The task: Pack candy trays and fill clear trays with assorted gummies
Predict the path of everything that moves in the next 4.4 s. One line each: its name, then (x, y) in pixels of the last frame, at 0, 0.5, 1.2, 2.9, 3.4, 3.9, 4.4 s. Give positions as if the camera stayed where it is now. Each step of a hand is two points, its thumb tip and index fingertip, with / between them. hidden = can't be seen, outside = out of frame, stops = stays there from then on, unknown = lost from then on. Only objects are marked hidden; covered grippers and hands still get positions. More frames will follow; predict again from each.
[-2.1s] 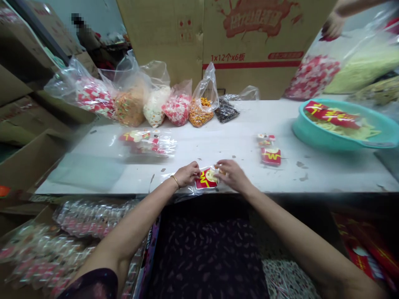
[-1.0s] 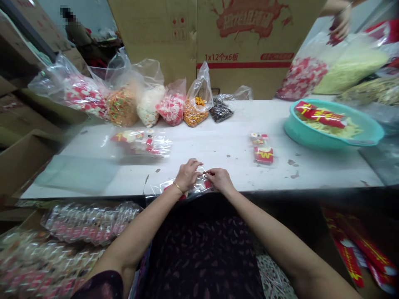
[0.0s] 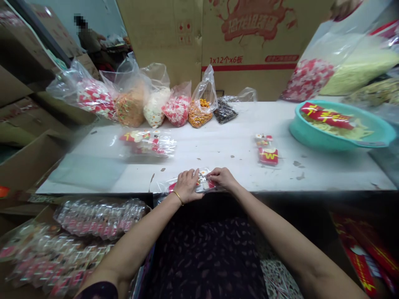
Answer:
candy tray with red fries carton: (192, 182) (193, 182) (194, 181) (153, 167) stops
candy tray with red fries carton: (266, 150) (266, 150) (266, 150) (251, 165) (250, 164) (250, 164) (245, 171)
clear plastic sleeve: (186, 183) (187, 183) (194, 181) (154, 168) stops
clear plastic sleeve: hidden hidden hidden hidden (87, 172) (113, 185) (199, 181)
left hand: (203, 195)/(201, 170) (209, 179)/(212, 168) (221, 170)/(221, 167) (111, 177)/(111, 175) (116, 175)/(116, 174) (137, 178)/(137, 180) (212, 172)/(212, 174)
right hand: (209, 178)/(206, 177) (210, 176)/(208, 178) (216, 177)/(220, 184) (249, 167)/(247, 157) unknown

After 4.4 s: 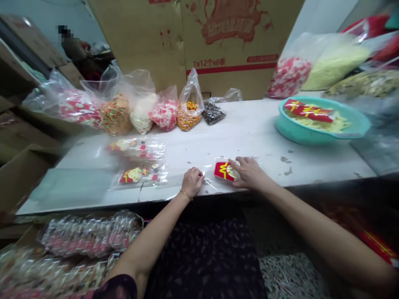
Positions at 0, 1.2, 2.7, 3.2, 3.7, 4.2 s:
candy tray with red fries carton: (141, 175) (141, 175) (141, 175) (139, 177) (137, 179) (161, 200)
candy tray with red fries carton: (234, 172) (219, 183) (197, 187) (124, 172) (120, 168) (140, 193)
clear plastic sleeve: (142, 176) (142, 176) (142, 176) (140, 178) (138, 180) (162, 200)
clear plastic sleeve: (190, 186) (195, 189) (194, 187) (132, 175) (133, 175) (155, 197)
left hand: (202, 176)/(203, 178) (199, 180)/(206, 175) (160, 200)/(161, 194) (110, 186)/(123, 182) (124, 173)/(128, 177) (134, 187)/(138, 192)
right hand: (233, 183)/(229, 160) (224, 196)/(212, 171) (206, 198)/(198, 175) (143, 188)/(142, 164) (143, 177)/(141, 167) (160, 188)/(154, 181)

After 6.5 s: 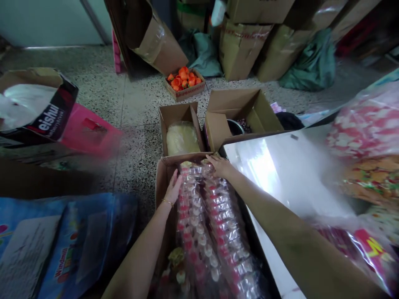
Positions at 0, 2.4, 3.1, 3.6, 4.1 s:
stack of wrapped candy trays: (355, 245) (175, 267) (173, 253) stops
left hand: (182, 175)/(178, 168) (171, 242)/(161, 229) unknown
right hand: (213, 175)/(206, 157) (178, 273)/(171, 247) (173, 269)/(162, 240) outside/(247, 278) (268, 265)/(274, 245)

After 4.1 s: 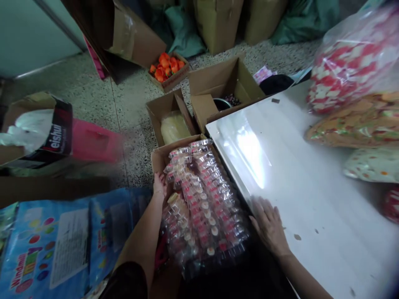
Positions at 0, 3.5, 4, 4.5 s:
stack of clear plastic sleeves: (243, 154) (228, 201) hidden hidden
right hand: (254, 217)/(256, 200) (230, 208)/(231, 187) outside unknown

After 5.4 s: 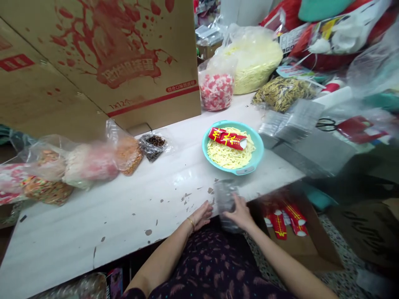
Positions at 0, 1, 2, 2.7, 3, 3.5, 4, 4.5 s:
stack of empty clear trays: (228, 205) (116, 208) (131, 172) (127, 169) (128, 171) (117, 177) (110, 179) (110, 177)
left hand: (208, 203)/(211, 203) (152, 201)/(157, 193) (150, 181)/(152, 179) (153, 180)/(158, 179) (153, 181)/(157, 178) (139, 185)/(139, 182) (132, 189)/(134, 186) (132, 188)/(134, 185)
right hand: (224, 213)/(232, 194) (154, 200)/(156, 200) (185, 168)/(186, 162) (153, 180)/(155, 182) (156, 180)/(157, 182) (176, 171)/(176, 174) (147, 160)/(146, 159) (159, 149)/(156, 148)

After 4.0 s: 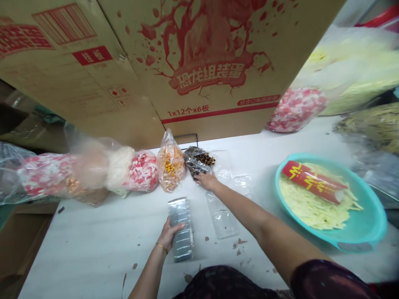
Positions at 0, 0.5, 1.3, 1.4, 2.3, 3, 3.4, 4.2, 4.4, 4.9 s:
stack of empty clear trays: (181, 229) (183, 229) (187, 250) (185, 254) (150, 242) (142, 247) (142, 247) (142, 247) (142, 247) (137, 243)
empty clear tray: (244, 189) (244, 189) (244, 189) (244, 189) (244, 189) (244, 189) (244, 189) (247, 201) (252, 207) (252, 207)
empty clear tray: (223, 215) (223, 215) (223, 215) (223, 215) (223, 215) (223, 215) (220, 214) (227, 210) (230, 208) (230, 208)
empty clear tray: hidden hidden hidden hidden (190, 219) (193, 220) (193, 221) (206, 218) (208, 215) (207, 213)
empty clear tray: hidden hidden hidden hidden hidden (185, 219) (173, 219) (184, 212) (187, 206) (186, 205)
left hand: (185, 224)/(181, 214) (186, 224)/(181, 213) (189, 230)/(191, 225) (188, 232)/(192, 227) (160, 228)/(141, 217) (177, 220)/(176, 213) (177, 226)/(174, 213) (202, 225)/(196, 209) (202, 215)/(198, 201) (158, 225)/(135, 216)
right hand: (196, 181)/(193, 177) (212, 171)/(206, 167) (191, 233)/(190, 231) (190, 235)/(189, 233) (197, 219)/(200, 222) (197, 219)/(201, 222) (210, 225)/(207, 217) (239, 229)/(239, 211) (238, 235)/(235, 216) (211, 236)/(201, 227)

